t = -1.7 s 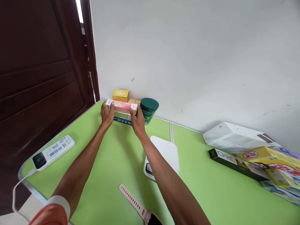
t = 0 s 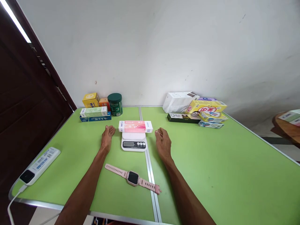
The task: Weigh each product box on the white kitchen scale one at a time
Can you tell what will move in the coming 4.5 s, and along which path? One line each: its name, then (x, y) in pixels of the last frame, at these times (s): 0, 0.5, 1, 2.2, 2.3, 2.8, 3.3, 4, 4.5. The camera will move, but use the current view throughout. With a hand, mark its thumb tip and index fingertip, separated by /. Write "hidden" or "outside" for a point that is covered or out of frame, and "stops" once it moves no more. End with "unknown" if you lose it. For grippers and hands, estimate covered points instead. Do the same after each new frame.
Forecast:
pink and white long box: (135, 126) (135, 126) (147, 120) (190, 114) (186, 114) stops
light green and white long box: (94, 112) (94, 112) (94, 112) (94, 112) (94, 112) (95, 113) (98, 112) (134, 127) (134, 127)
left hand: (105, 125)/(113, 125) (112, 124)/(112, 122) (136, 122)/(128, 115) (178, 114)/(165, 107) (159, 113)/(151, 106) (86, 110)/(80, 111) (88, 109)/(86, 109) (124, 125)/(118, 121) (107, 125)/(110, 124)

